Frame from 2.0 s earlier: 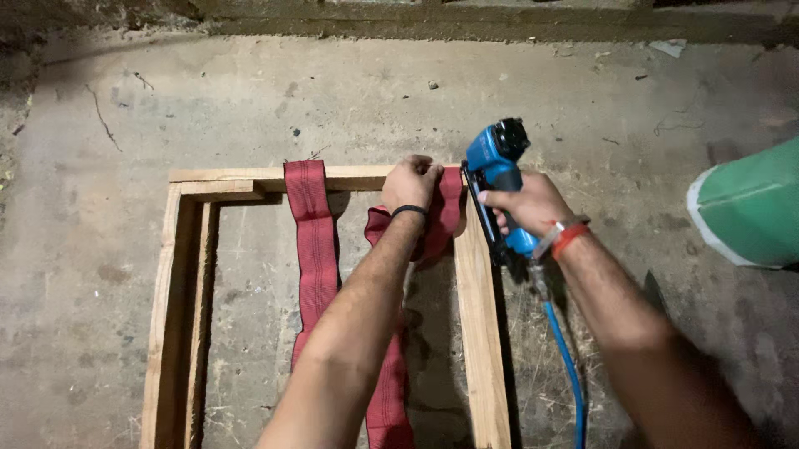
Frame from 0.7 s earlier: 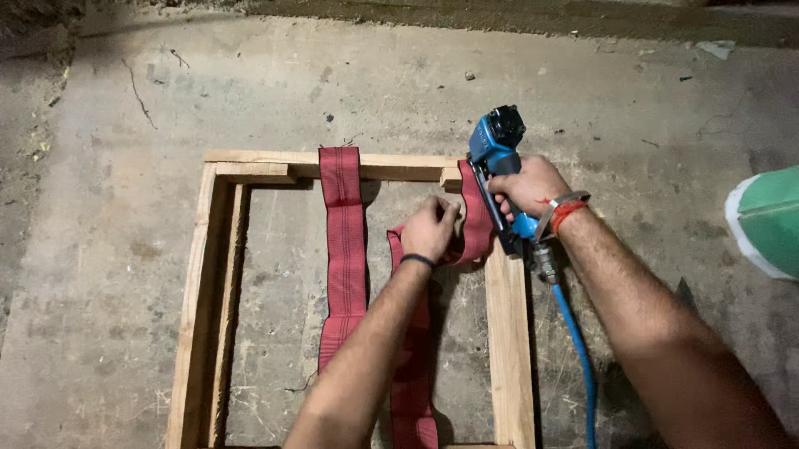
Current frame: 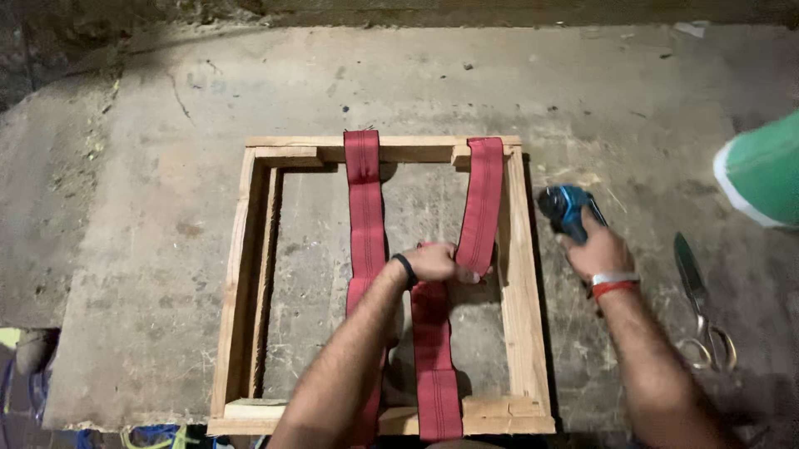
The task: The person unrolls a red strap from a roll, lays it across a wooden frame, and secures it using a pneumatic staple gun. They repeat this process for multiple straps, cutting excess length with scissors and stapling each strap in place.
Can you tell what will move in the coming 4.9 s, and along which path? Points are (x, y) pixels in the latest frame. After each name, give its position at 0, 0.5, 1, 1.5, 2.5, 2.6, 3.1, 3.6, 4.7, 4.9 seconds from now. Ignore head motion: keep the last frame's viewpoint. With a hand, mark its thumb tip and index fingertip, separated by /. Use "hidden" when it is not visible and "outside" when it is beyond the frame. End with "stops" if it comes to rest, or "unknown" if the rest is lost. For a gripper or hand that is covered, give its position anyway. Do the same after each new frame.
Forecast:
blue pneumatic staple gun: (571, 212) (590, 271) stops
red webbing strap: (464, 264) (492, 284) (485, 264) (485, 304) (480, 259) (484, 254) (488, 274) (490, 279) (485, 259) (485, 263)
left hand: (474, 281)/(481, 272) (500, 302)/(519, 304) (494, 340)/(501, 369) outside (477, 374)/(483, 376) (483, 376)/(488, 381) (486, 419)/(485, 400) (476, 349)/(491, 353) (490, 359)/(490, 364) (487, 364)/(489, 379)
right hand: (560, 238)/(587, 209) (496, 383)/(513, 337) (486, 363)/(495, 309) (484, 360)/(508, 307) (508, 390)/(544, 362) (502, 393)/(520, 388) (484, 362)/(486, 386) (485, 381)/(482, 400) (502, 378)/(493, 312) (486, 374)/(485, 304)

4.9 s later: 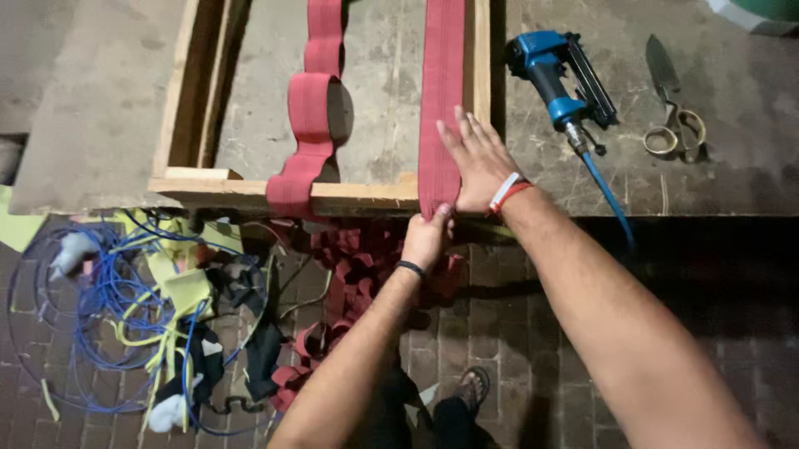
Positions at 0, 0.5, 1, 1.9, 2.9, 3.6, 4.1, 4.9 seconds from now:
blue pneumatic staple gun: (556, 77) (556, 77) (556, 77) (518, 231) (480, 220) (553, 142) (547, 92) (551, 68)
red webbing strap: (443, 81) (443, 64) (445, 64) (453, 70) (454, 63) (452, 55) outside outside
red webbing strap: (313, 85) (313, 85) (313, 85) (313, 85) (313, 85) (313, 85) (313, 85) (345, 86)
left hand: (448, 202)/(452, 221) (453, 201)/(455, 218) (464, 225)/(461, 242) (473, 225)/(469, 242) (474, 224)/(479, 231) (438, 254)/(429, 246) (482, 117)/(451, 78) (351, 139)/(355, 143)
right hand: (445, 206)/(440, 118) (447, 203)/(437, 121) (468, 100)/(482, 81) (502, 252)/(509, 263) (469, 248)/(473, 250) (536, 159)/(549, 154) (528, 120)/(539, 87) (367, 47)/(347, 59)

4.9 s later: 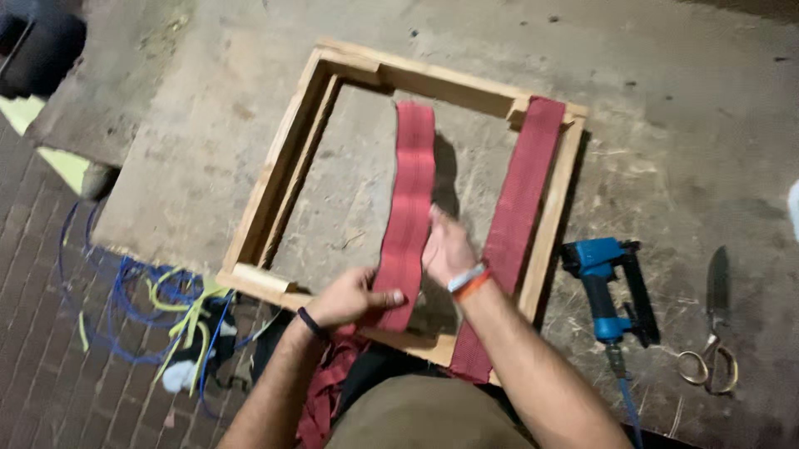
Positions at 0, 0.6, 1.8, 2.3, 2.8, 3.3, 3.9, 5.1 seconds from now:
blue pneumatic staple gun: (605, 287) (605, 287) (605, 287) (616, 295) (597, 169) (542, 105) (528, 96) (549, 225)
red webbing strap: (407, 222) (410, 237) (433, 260) (442, 254) (451, 256) (462, 247) (469, 236) (462, 237)
left hand: (399, 294)/(401, 288) (365, 348)/(357, 325) (496, 147)/(494, 146) (510, 96)/(500, 90) (511, 100)/(499, 100) (513, 97)/(502, 100) (499, 126)/(487, 128) (456, 268)/(476, 272)
right hand: (438, 206)/(416, 198) (432, 159)/(436, 130) (501, 165)/(511, 154) (583, 325)/(632, 300) (574, 193)/(579, 193) (530, 131)/(533, 135) (517, 127)/(520, 133) (512, 260)/(538, 226)

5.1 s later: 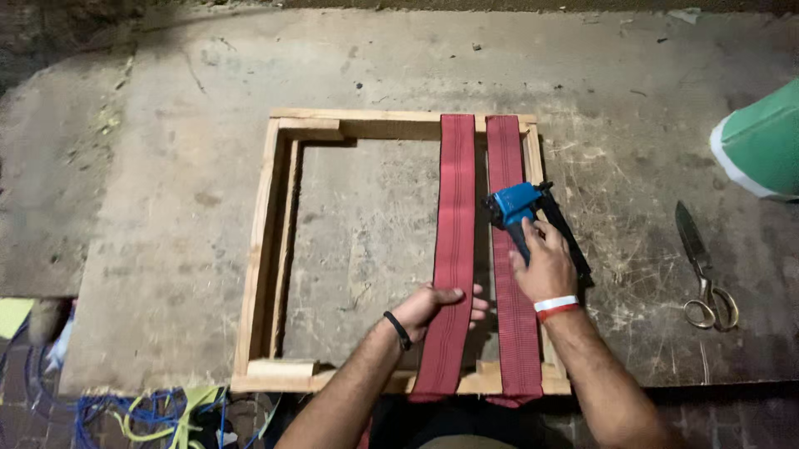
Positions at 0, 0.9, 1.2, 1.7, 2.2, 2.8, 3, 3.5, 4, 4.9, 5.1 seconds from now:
blue pneumatic staple gun: (531, 222) (523, 220) (523, 220) (523, 220) (523, 220) (542, 279) (544, 424) (521, 443) (490, 447) (621, 317) (601, 303)
red webbing strap: (453, 256) (459, 235) (456, 260) (453, 264) (453, 240) (463, 264) (465, 256) (469, 259) (471, 252) (463, 245) (448, 242)
left hand: (458, 287)/(476, 286) (466, 310)/(472, 334) (463, 356)/(473, 375) (457, 357)/(462, 370) (459, 355)/(461, 364) (475, 376)/(473, 386) (478, 377)/(477, 387) (484, 376)/(483, 387) (485, 374)/(486, 385) (449, 365)/(449, 359) (433, 371)/(412, 355)
right hand: (505, 263)/(518, 225) (468, 325)/(489, 274) (480, 324)/(493, 271) (459, 345)/(492, 277) (444, 332)/(460, 274) (547, 315)/(572, 279) (530, 437)/(540, 409) (504, 445)/(504, 429) (477, 444)/(479, 434) (586, 325)/(607, 297) (612, 297)/(620, 276)

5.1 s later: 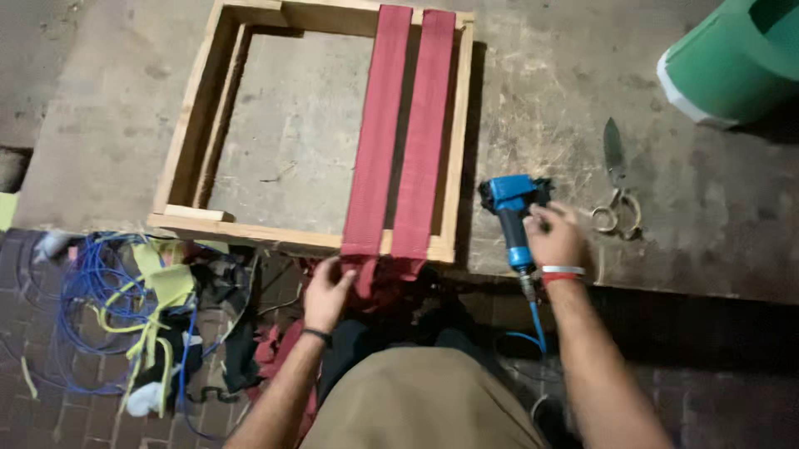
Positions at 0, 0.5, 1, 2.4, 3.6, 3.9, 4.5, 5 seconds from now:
large brass-handled scissors: (615, 185) (619, 192) (505, 260) (459, 256) (387, 243) (386, 180) (428, 117) (457, 153)
red webbing strap: (424, 131) (416, 134) (412, 134) (390, 127) stops
red webbing strap: hidden hidden hidden hidden (350, 276) (243, 292) (262, 206) (277, 141)
left hand: (354, 270)/(338, 256) (403, 264)/(392, 259) (401, 269)/(401, 269) (364, 275)/(343, 254) (346, 271)/(347, 265) (218, 289)/(220, 292) unknown
right hand: (539, 220)/(548, 199) (587, 202)/(594, 210) (547, 281)/(543, 272) (501, 277)/(513, 273) (417, 265)/(445, 251) (420, 207)/(432, 214) (437, 151)/(444, 149) (391, 177)/(405, 160)

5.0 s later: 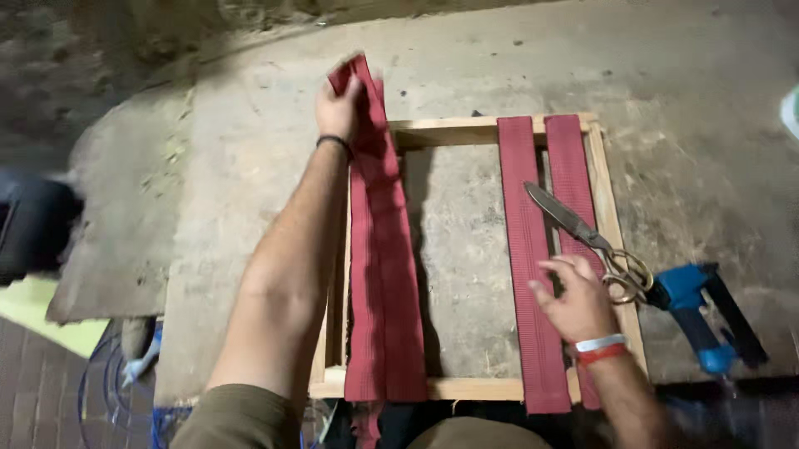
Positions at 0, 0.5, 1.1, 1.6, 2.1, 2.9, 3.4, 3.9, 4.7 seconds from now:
blue pneumatic staple gun: (702, 312) (702, 312) (702, 312) (702, 312) (702, 312) (697, 304) (648, 171) (499, 103) (473, 107)
red webbing strap: (399, 262) (461, 262) (477, 242) (434, 267) (431, 281) (444, 263) (453, 262) (464, 248) (459, 259)
red webbing strap: (365, 262) (373, 241) stops
left hand: (361, 59)/(346, 58) (469, 221)/(463, 213) (457, 248)/(446, 237) (458, 182)/(459, 166) (470, 190)/(467, 178) (466, 127)/(463, 128) (469, 130)/(468, 129) (477, 127)/(468, 132) (471, 162)/(460, 166)
right hand: (534, 283)/(545, 263) (475, 228)/(479, 219) (502, 137)/(507, 142) (480, 188)/(482, 163) (488, 187)/(486, 175) (674, 336)/(699, 307) (629, 205)/(645, 217) (504, 139)/(508, 145) (486, 136)/(491, 143)

